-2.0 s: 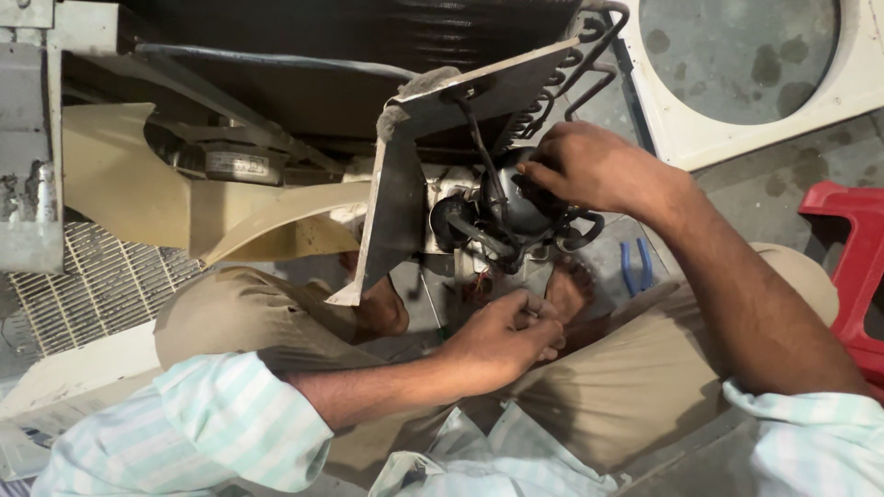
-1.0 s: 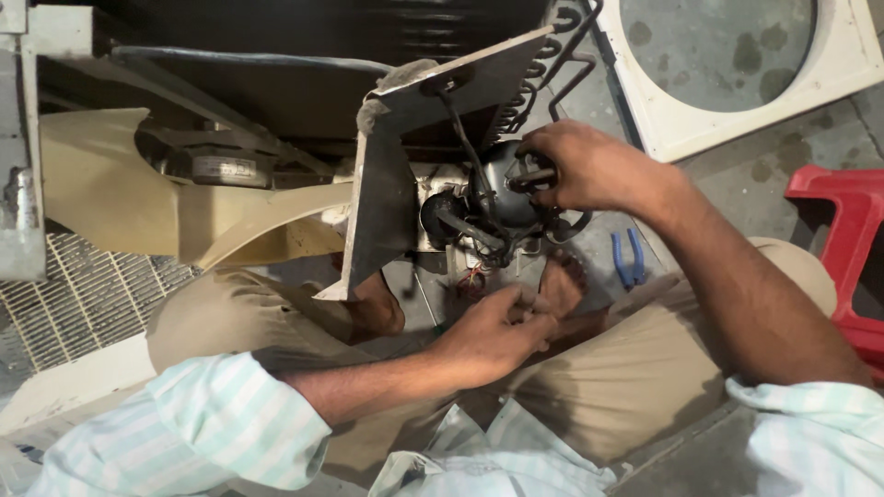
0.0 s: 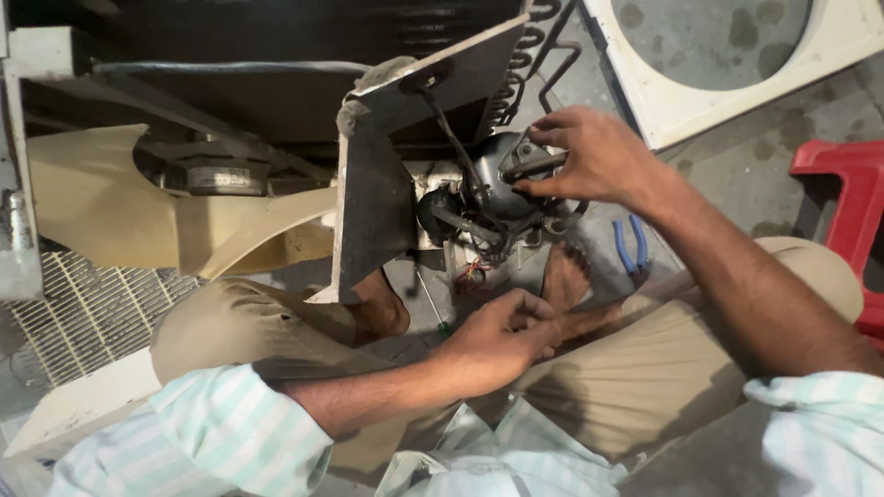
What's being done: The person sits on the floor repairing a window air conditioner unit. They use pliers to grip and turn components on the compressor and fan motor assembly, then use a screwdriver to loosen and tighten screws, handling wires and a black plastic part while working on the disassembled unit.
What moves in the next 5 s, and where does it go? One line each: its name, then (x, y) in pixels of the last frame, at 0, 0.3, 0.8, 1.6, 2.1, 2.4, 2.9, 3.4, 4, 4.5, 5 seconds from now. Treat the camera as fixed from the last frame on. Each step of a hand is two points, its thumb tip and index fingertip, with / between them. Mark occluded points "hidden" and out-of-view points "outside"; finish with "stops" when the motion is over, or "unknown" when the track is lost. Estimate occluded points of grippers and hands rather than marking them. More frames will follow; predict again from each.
green-handled screwdriver: (438, 315) (438, 315) (438, 315) (438, 315) (438, 315) (438, 315) (438, 315) (436, 312) (614, 311) (636, 270) (620, 254)
left hand: (555, 332)/(549, 323) (559, 330)/(552, 323) (558, 329)/(550, 318) (558, 348)/(550, 334) (544, 372)/(535, 360) (535, 386)/(528, 374) (522, 426)/(525, 414) (520, 384)/(525, 361) (535, 293)/(536, 267) (543, 202)/(560, 158) (555, 148)/(518, 145)
right hand: (528, 188)/(539, 127) (530, 188)/(538, 125) (513, 123)/(537, 135) (513, 128)/(532, 146) (510, 144)/(544, 133) (512, 206)/(529, 133) (473, 367)/(466, 353) (442, 331)/(447, 308) (614, 319)/(609, 287) (609, 302)/(616, 276) (599, 297)/(596, 270)

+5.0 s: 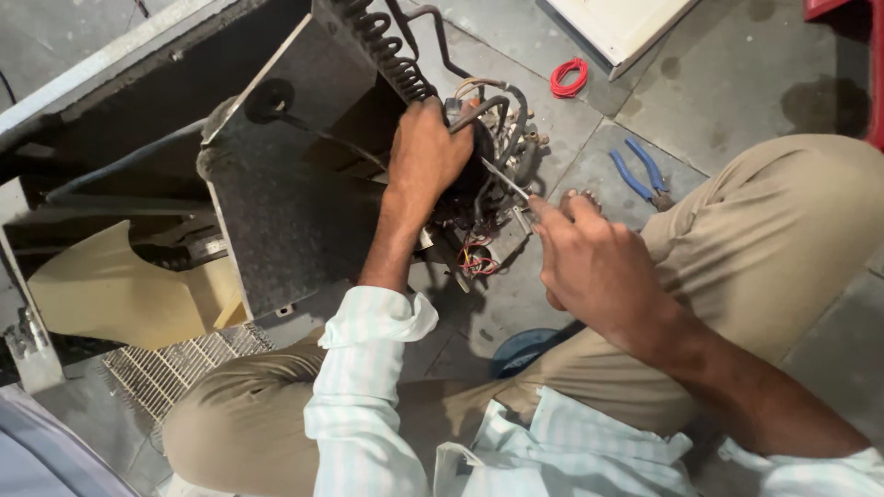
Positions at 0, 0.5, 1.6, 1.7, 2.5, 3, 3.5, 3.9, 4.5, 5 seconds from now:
green-handled screwdriver: (514, 185) (488, 181) (486, 208) (485, 206) (489, 220) (495, 231) (573, 200) (450, 40) (461, 43) (447, 52)
left hand: (471, 107)/(443, 118) (458, 135)/(447, 123) (458, 135)/(446, 119) (460, 133)/(447, 118) (482, 135)/(434, 115) (482, 137)/(443, 107) (480, 143)/(445, 92) (480, 140)/(428, 75) (475, 157)/(419, 116) (478, 147)/(433, 134)
right hand: (543, 233)/(534, 208) (542, 226)/(527, 196) (505, 239)/(498, 191) (501, 237)/(496, 191) (491, 237)/(494, 191) (501, 250)/(504, 226) (543, 191)/(553, 185) (429, 80)/(431, 75) (426, 72)/(427, 57) (424, 86)/(433, 76)

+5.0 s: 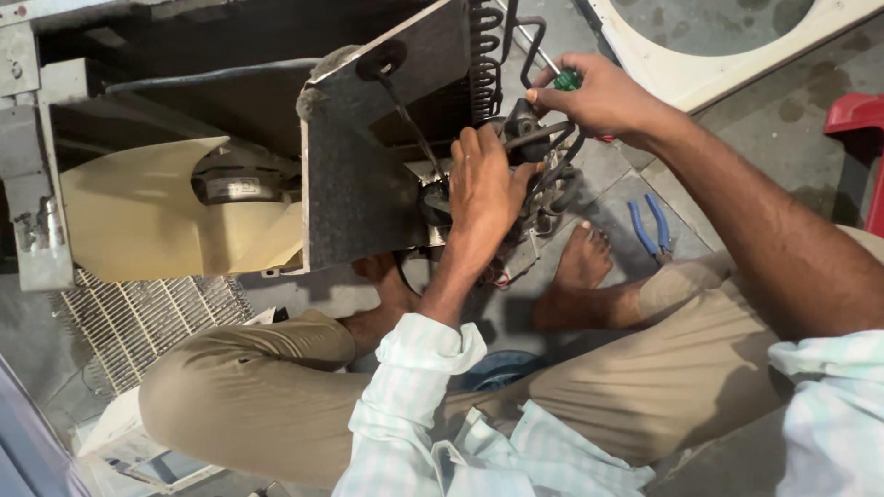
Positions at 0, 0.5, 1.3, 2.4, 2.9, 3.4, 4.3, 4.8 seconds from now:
green-handled screwdriver: (552, 66) (550, 71) (558, 91) (561, 88) (547, 84) (555, 80) stops
left hand: (536, 165)/(498, 140) (543, 158)/(498, 141) (537, 151)/(502, 154) (534, 152)/(505, 144) (552, 145)/(496, 127) (555, 155)/(507, 122) (550, 137)/(500, 124) (549, 135)/(503, 131)
right hand: (515, 91)/(521, 86) (510, 99)/(530, 98) (510, 117)/(524, 125) (516, 113)/(532, 126) (517, 108)/(517, 125) (520, 100)/(539, 126) (518, 101)/(531, 107) (520, 95)/(534, 106)

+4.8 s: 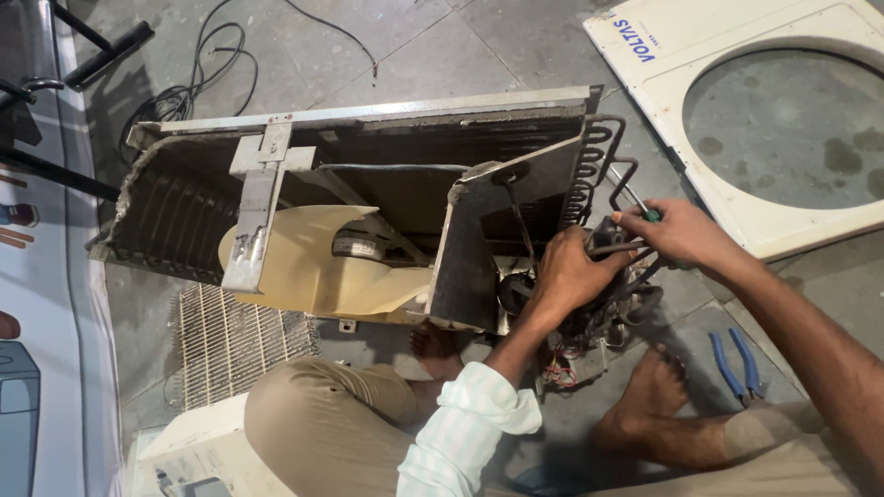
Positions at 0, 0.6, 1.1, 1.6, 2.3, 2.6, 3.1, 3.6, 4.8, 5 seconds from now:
green-handled screwdriver: (641, 206) (644, 204) (641, 211) (646, 211) (662, 189) (690, 177) (741, 219) (774, 263) (762, 269) (762, 269)
black plastic terminal cover: (608, 237) (608, 237) (611, 238) (616, 247) (632, 218) (653, 203) (692, 251) (723, 276) (715, 276) (714, 276)
left hand: (635, 253)/(591, 244) (634, 255)/(594, 246) (636, 255)/(589, 243) (636, 261)/(611, 245) (599, 265)/(601, 236) (595, 268)/(590, 234) (590, 270)/(590, 249) (595, 268)/(593, 255) (616, 268)/(601, 250) (614, 270)/(604, 249)
right hand: (610, 217)/(622, 228) (614, 215)/(618, 228) (604, 227)/(607, 227) (615, 219)/(617, 236) (634, 206)/(631, 209) (663, 171)/(650, 183) (725, 222)/(701, 227) (766, 256)/(740, 254) (754, 253)/(724, 254) (753, 252)/(728, 254)

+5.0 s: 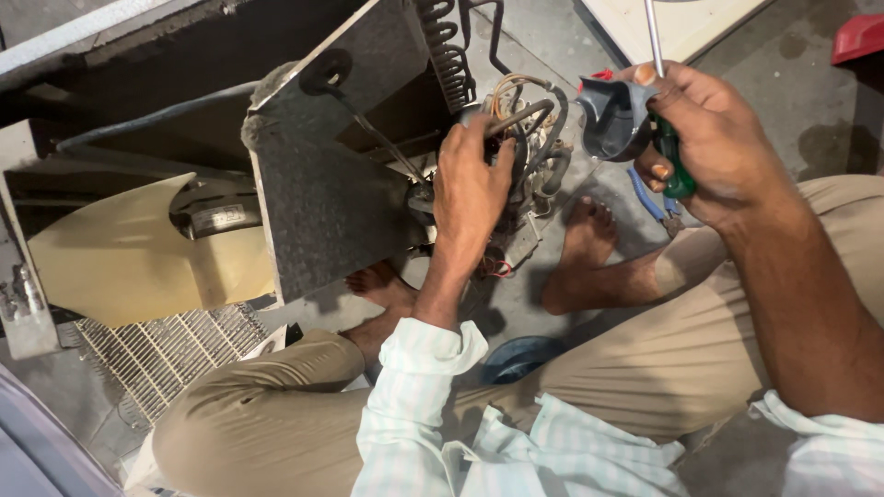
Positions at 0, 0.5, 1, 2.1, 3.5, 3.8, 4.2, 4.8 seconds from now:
green-handled screwdriver: (662, 94) (658, 101) (673, 88) (596, 183) (543, 64) (546, 65) (546, 63) (556, 55)
black plastic terminal cover: (612, 119) (610, 126) (629, 115) (534, 230) (549, 259) stops
left hand: (510, 143)/(493, 121) (511, 143)/(507, 119) (514, 149)/(495, 115) (497, 190)/(553, 195) (527, 227)/(564, 236) (534, 238)/(559, 234) (532, 233)/(560, 233) (523, 222)/(559, 234)
right hand: (649, 76)/(623, 86) (643, 83)/(617, 94) (663, 71)/(629, 83) (570, 125)/(556, 144) (527, 74)/(529, 63) (541, 79)/(551, 57) (539, 83)/(544, 56) (537, 88)/(536, 73)

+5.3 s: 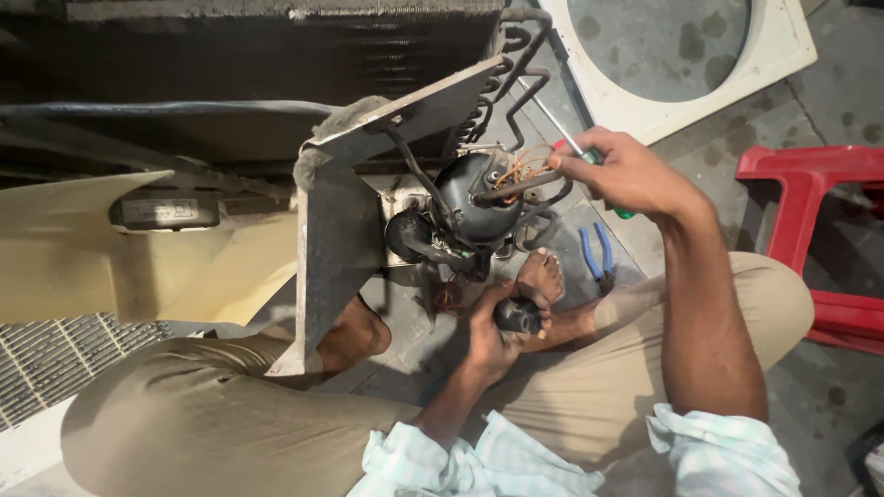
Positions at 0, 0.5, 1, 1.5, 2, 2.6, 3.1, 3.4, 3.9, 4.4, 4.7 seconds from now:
green-handled screwdriver: (579, 149) (591, 148) (583, 147) (581, 124) (575, 133) (574, 135) (575, 134) (572, 134) (589, 259) (505, 337) (501, 335)
black plastic terminal cover: (518, 316) (518, 318) (516, 319) (515, 318) (516, 318) (515, 320) (512, 320) (511, 317) (491, 310) (495, 301) (498, 308)
left hand: (505, 278)/(537, 299) (502, 283)/(534, 303) (502, 282)/(536, 303) (501, 284)/(534, 303) (502, 284)/(535, 305) (502, 285)/(535, 305) (497, 285)/(529, 305) (493, 281)/(527, 300) (466, 283)/(514, 267) (471, 291)/(500, 278) (458, 295)/(484, 278)
right hand: (555, 162)/(552, 164) (563, 155)/(556, 151) (564, 146)/(569, 150) (548, 153)/(567, 137) (532, 144)/(551, 158) (535, 132)/(550, 157) (533, 136)/(558, 134) (531, 134)/(558, 133) (553, 264)/(558, 252) (516, 334)/(489, 316) (512, 337)/(489, 297)

